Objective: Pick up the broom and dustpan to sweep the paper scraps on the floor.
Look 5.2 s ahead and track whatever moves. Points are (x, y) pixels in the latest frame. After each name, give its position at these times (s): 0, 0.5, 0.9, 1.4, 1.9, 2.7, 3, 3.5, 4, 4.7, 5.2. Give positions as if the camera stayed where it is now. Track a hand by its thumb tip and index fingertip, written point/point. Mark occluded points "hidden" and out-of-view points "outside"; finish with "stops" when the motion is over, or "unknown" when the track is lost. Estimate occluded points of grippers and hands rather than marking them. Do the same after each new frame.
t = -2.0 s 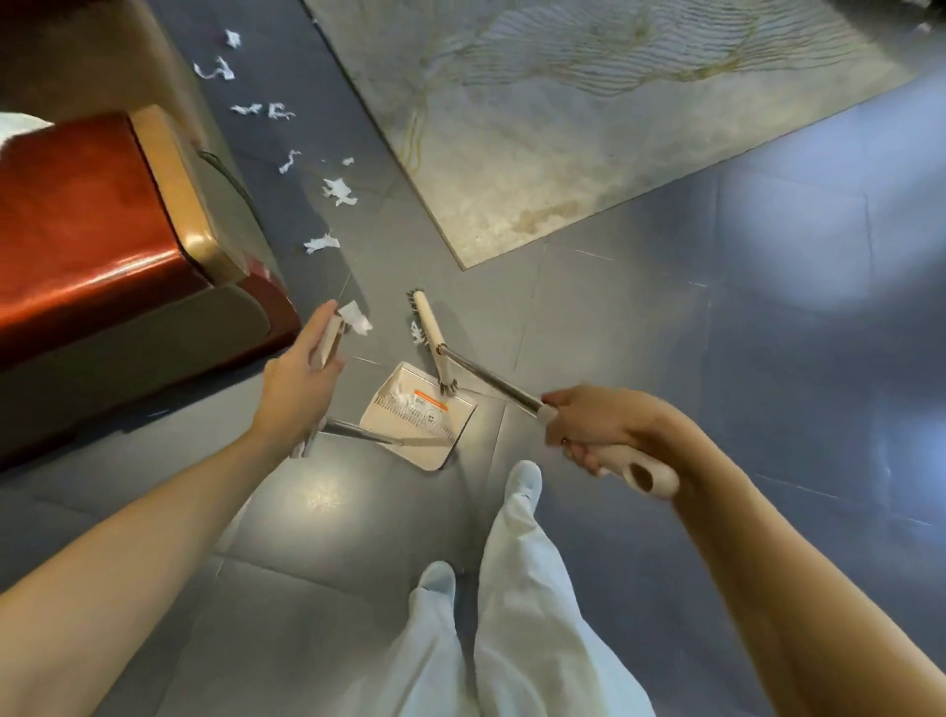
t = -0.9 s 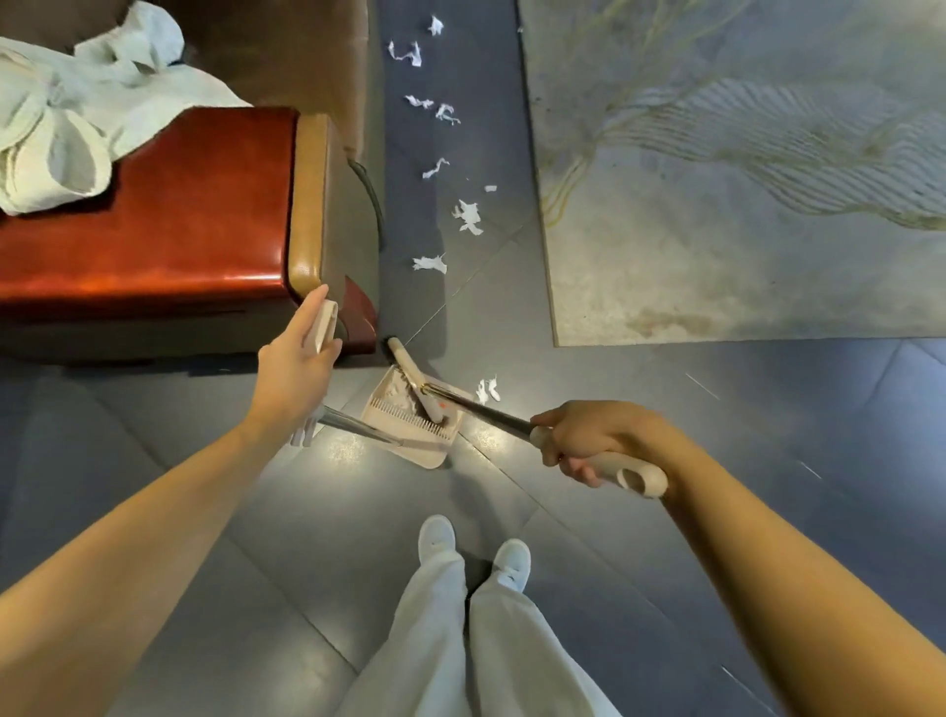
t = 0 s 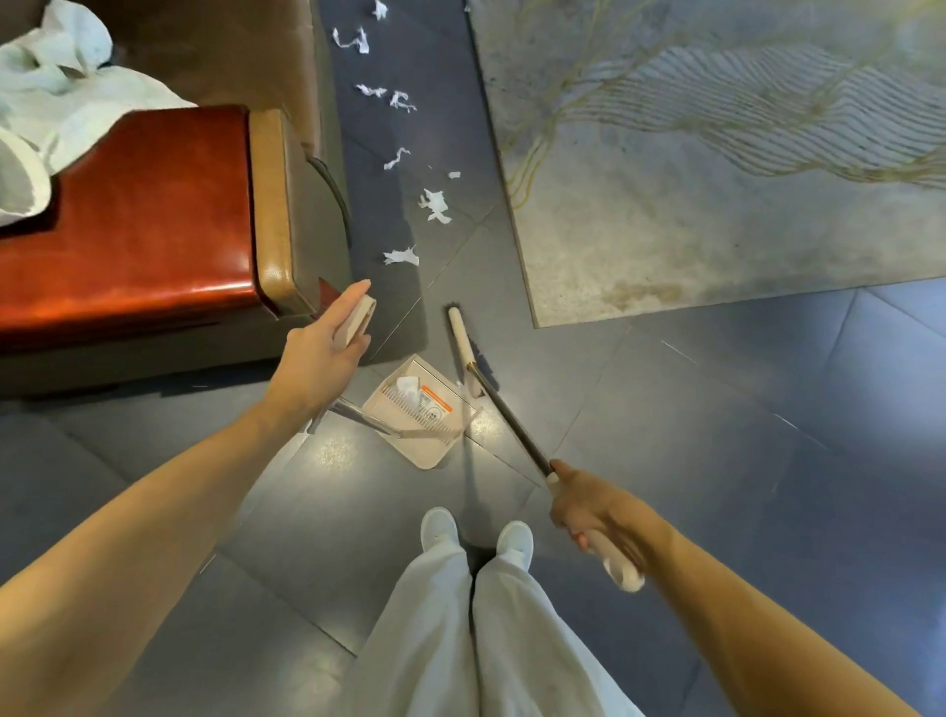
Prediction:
small broom with metal handle: (523, 438) (551, 374) (540, 171) (507, 76) (499, 121) outside outside outside outside outside outside
beige long-handled dustpan: (417, 414) (414, 363) (429, 237) (431, 136) (416, 104) outside outside outside outside outside outside
curled white paper strip: (352, 40) (352, 40) (352, 40) (352, 40) (352, 40) (352, 40) (352, 40) (352, 40) (352, 40) outside outside
left hand: (369, 332)/(356, 273) (355, 292)/(336, 233) (345, 175)/(319, 123) (346, 110)/(319, 62) (341, 60)/outside outside outside outside outside outside outside
right hand: (560, 517)/(544, 463) (621, 431)/(583, 383) (591, 214)/(564, 198) (559, 102)/(541, 115) (556, 125)/(529, 136) outside outside outside outside outside outside

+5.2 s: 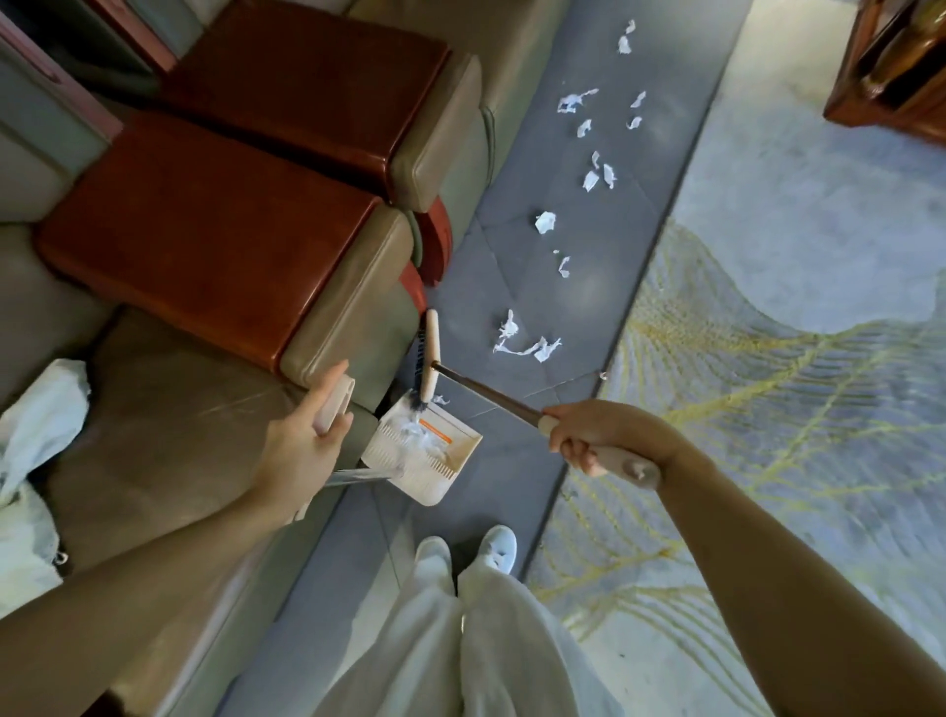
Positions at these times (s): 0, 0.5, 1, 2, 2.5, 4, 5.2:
small broom with metal handle: (510, 405) (547, 377) (623, 306) (626, 399) (573, 415) (630, 252) (662, 122)
beige long-handled dustpan: (418, 451) (409, 446) (486, 340) (427, 435) (445, 434) (538, 249) (605, 126)
curled white paper strip: (511, 336) (511, 336) (511, 336) (511, 336) (489, 351) hidden hidden
crumpled white paper scrap: (547, 349) (547, 349) (547, 349) (547, 349) (514, 377) hidden hidden
left hand: (352, 408)/(344, 361) (344, 402)/(338, 351) (399, 302)/(400, 256) (369, 394)/(373, 345) (383, 398)/(388, 349) (484, 197)/(480, 148) (565, 67)/(561, 29)
right hand: (557, 447)/(550, 436) (597, 433)/(578, 419) (656, 349)/(652, 350) (658, 456)/(653, 443) (599, 473)/(594, 449) (666, 296)/(648, 283) (717, 138)/(697, 154)

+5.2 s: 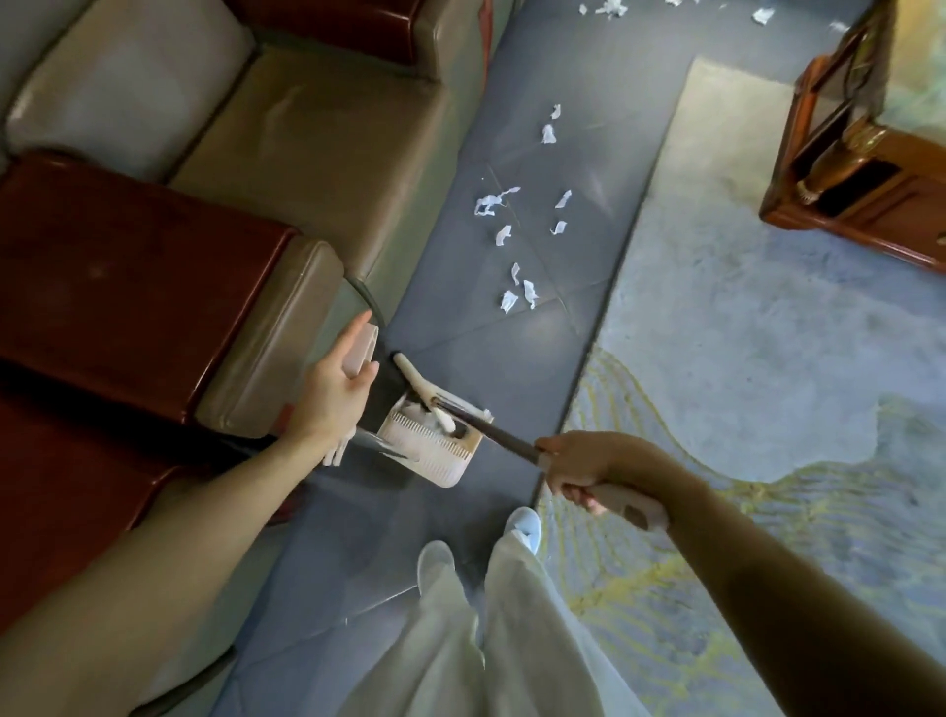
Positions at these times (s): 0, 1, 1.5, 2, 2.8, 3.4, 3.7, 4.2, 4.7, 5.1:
small broom with metal handle: (503, 438) (504, 429) (585, 234) (596, 227) (632, 88) (622, 63) (600, 35) (563, 109) (613, 47) outside
beige long-handled dustpan: (429, 441) (411, 426) (477, 284) (526, 194) (527, 120) (546, 90) (535, 89) (518, 64) (525, 40) outside
long ragged paper scrap: (492, 203) (492, 203) (492, 203) (492, 203) (492, 203) (559, 3) (537, 22) (522, 43) hidden hidden
left hand: (372, 362)/(363, 313) (373, 349)/(372, 298) (419, 234)/(413, 189) (490, 140)/(487, 97) (477, 81)/(467, 52) (485, 62)/(478, 24) (483, 58)/(467, 33) (477, 25)/outside (491, 5)/outside outside
right hand: (563, 490)/(549, 480) (540, 469)/(529, 457) (615, 284)/(617, 279) (631, 265)/(628, 251) (652, 135)/(651, 130) (656, 94)/(653, 86) (625, 62)/(624, 60) (589, 129)/(580, 134) (654, 59)/(631, 67) outside

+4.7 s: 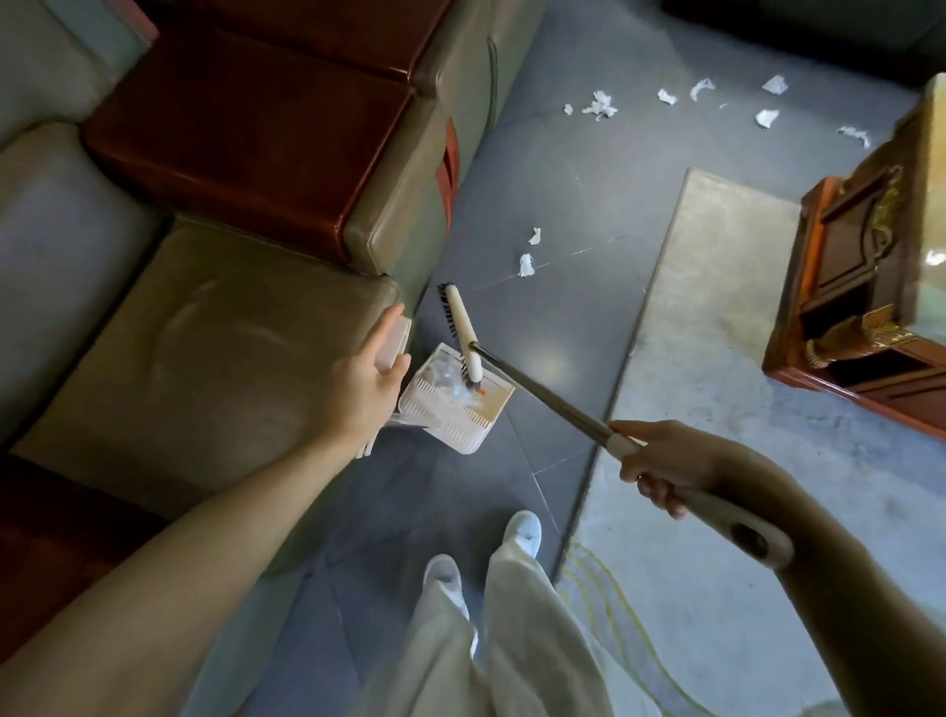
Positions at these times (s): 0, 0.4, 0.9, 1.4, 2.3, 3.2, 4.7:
small broom with metal handle: (573, 417) (641, 249) (642, 145) (668, 65) outside outside outside
beige long-handled dustpan: (451, 402) (527, 273) (576, 172) (574, 92) outside outside outside
left hand: (404, 353)/(394, 300) (474, 228)/(466, 185) (526, 109)/(518, 77) (539, 47)/(537, 16) outside outside outside
right hand: (628, 475)/(598, 443) (675, 290)/(658, 290) (661, 172)/(656, 173) (708, 74)/(684, 93) outside outside outside

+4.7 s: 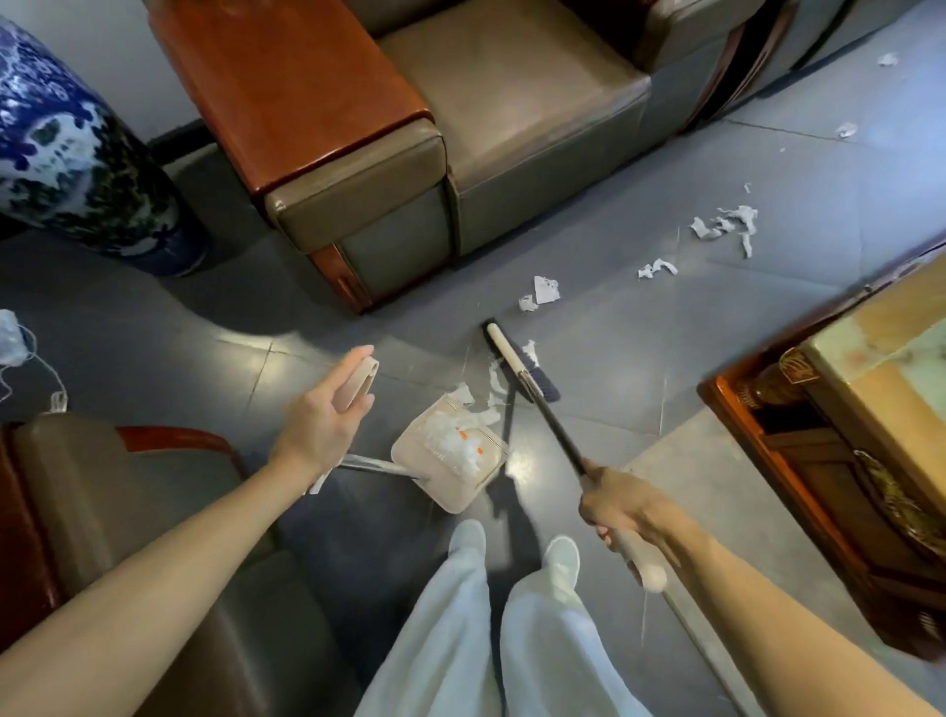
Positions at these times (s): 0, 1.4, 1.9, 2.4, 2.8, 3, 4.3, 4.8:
small broom with metal handle: (559, 432) (641, 240) (618, 246) (664, 253) (792, 211) (841, 182) (916, 99) outside
beige long-handled dustpan: (446, 455) (548, 253) (535, 214) (558, 190) (668, 144) (717, 130) (793, 85) (859, 58)
clump of torn paper strips: (729, 225) (729, 225) (729, 225) (729, 225) (729, 225) (729, 225) (729, 225) (937, 37)
left hand: (368, 395)/(367, 347) (493, 180)/(489, 141) (489, 156)/(502, 112) (541, 130)/(556, 93) (641, 93)/(660, 52) (696, 73)/(716, 31) (780, 26)/outside (836, 1)/outside
right hand: (590, 506)/(576, 461) (661, 286)/(653, 282) (645, 288)/(646, 290) (725, 298)/(700, 281) (849, 254)/(818, 246) (869, 223)/(863, 222) (928, 120)/(919, 138) outside

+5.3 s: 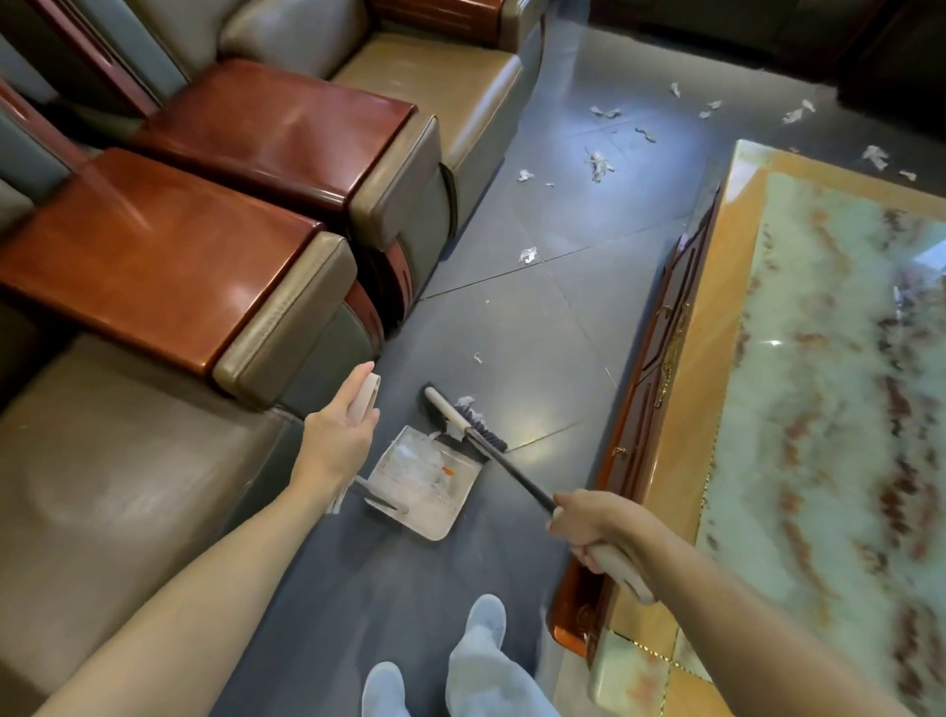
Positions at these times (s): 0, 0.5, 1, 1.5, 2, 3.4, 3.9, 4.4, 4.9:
small broom with metal handle: (520, 479) (508, 586) outside outside outside hidden hidden hidden hidden
beige long-handled dustpan: (420, 483) (395, 531) (269, 689) outside outside hidden hidden outside outside
left hand: (371, 408)/(367, 363) (337, 448)/(332, 400) (194, 606)/(195, 549) outside outside unknown
right hand: (554, 525)/(555, 509) (543, 645)/(543, 603) outside outside outside unknown

